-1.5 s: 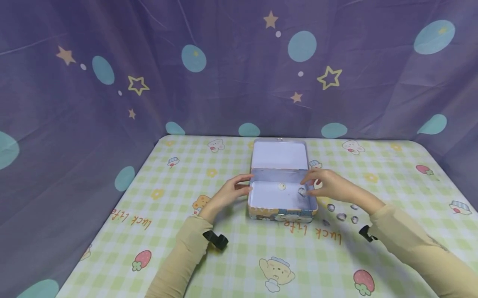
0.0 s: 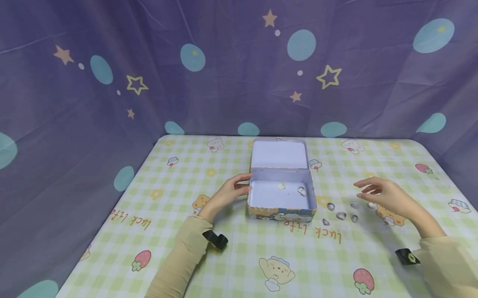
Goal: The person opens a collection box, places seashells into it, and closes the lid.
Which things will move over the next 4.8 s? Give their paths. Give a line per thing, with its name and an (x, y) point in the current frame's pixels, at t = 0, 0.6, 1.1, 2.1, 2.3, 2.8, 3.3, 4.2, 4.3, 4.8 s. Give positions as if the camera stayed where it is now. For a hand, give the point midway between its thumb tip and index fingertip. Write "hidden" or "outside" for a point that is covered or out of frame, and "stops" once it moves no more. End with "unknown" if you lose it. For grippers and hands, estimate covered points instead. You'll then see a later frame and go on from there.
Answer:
small white seashell: (372, 205) (372, 205) (372, 205) (372, 205) (371, 206) (366, 205) (356, 196) (334, 183) (332, 183) (320, 182)
right hand: (351, 191) (361, 199) (362, 205) (363, 208) (363, 209) (358, 206) (348, 194) (327, 184) (325, 183) (312, 181)

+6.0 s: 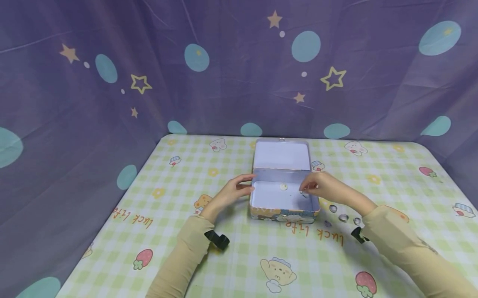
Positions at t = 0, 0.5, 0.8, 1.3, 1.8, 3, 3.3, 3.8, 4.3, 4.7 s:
right hand: (298, 192) (292, 192) (292, 191) (302, 186) (319, 188) (327, 203) (326, 205) (324, 208) stops

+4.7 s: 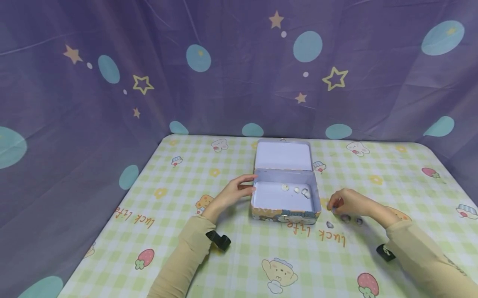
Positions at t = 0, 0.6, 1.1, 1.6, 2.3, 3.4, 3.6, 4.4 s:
purple-rimmed white seashell: (333, 209) (333, 210) (333, 207) (335, 197) (330, 185) (310, 175) (305, 175) (291, 178)
right hand: (325, 211) (326, 212) (328, 207) (329, 199) (323, 186) (304, 177) (299, 177) (285, 178)

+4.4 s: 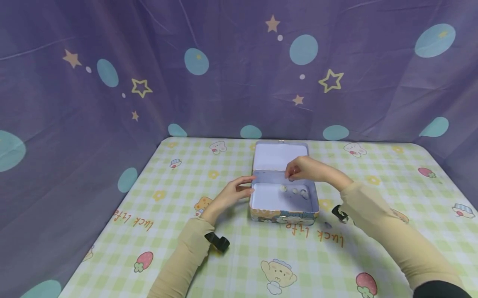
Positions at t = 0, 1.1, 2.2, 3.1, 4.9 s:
purple-rimmed white seashell: (288, 179) (284, 187) stops
right hand: (283, 179) (278, 185) (313, 185) (341, 197) (348, 208)

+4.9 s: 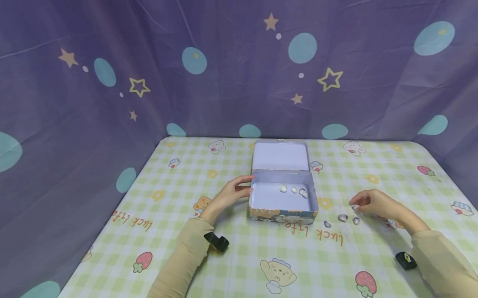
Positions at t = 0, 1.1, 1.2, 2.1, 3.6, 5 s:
gray and white seashell: (356, 207) (355, 207) (355, 207) (349, 199) (320, 179) (297, 185)
right hand: (347, 207) (346, 210) (346, 210) (341, 199) (312, 179) (290, 186)

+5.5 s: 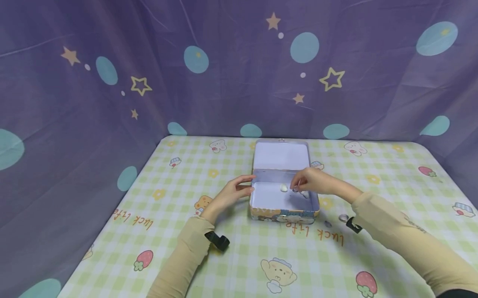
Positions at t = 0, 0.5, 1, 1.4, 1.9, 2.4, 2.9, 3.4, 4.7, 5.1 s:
right hand: (289, 189) (287, 192) (296, 188) (310, 190) (325, 196) (339, 203) (347, 214) (350, 220) stops

